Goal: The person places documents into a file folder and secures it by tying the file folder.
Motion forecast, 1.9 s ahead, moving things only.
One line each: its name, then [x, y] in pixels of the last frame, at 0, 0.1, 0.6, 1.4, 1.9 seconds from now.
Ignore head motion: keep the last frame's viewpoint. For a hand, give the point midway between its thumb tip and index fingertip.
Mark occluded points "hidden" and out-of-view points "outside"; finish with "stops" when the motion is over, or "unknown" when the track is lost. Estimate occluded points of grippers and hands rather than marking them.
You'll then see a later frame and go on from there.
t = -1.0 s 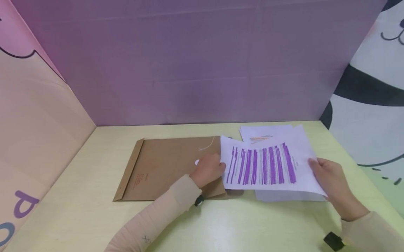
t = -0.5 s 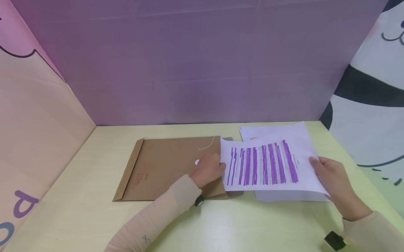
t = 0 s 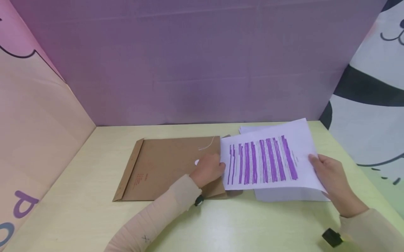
brown string-tie file folder: [177, 169] [177, 169] [177, 170] [185, 169] hidden
left hand: [222, 166] [222, 166] [222, 166] [231, 167] unknown

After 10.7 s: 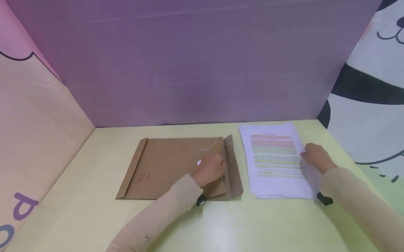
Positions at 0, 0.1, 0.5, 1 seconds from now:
right hand: [305, 153] [306, 151] [313, 146] unknown

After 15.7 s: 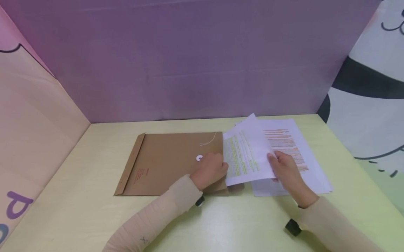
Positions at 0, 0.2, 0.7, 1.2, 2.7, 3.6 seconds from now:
orange and green highlighted paper sheet: [245, 154] [242, 154] [239, 155] [237, 155] [235, 158] [232, 160]
right hand: [267, 156] [262, 155] [252, 155] [244, 156] [241, 157] [238, 165]

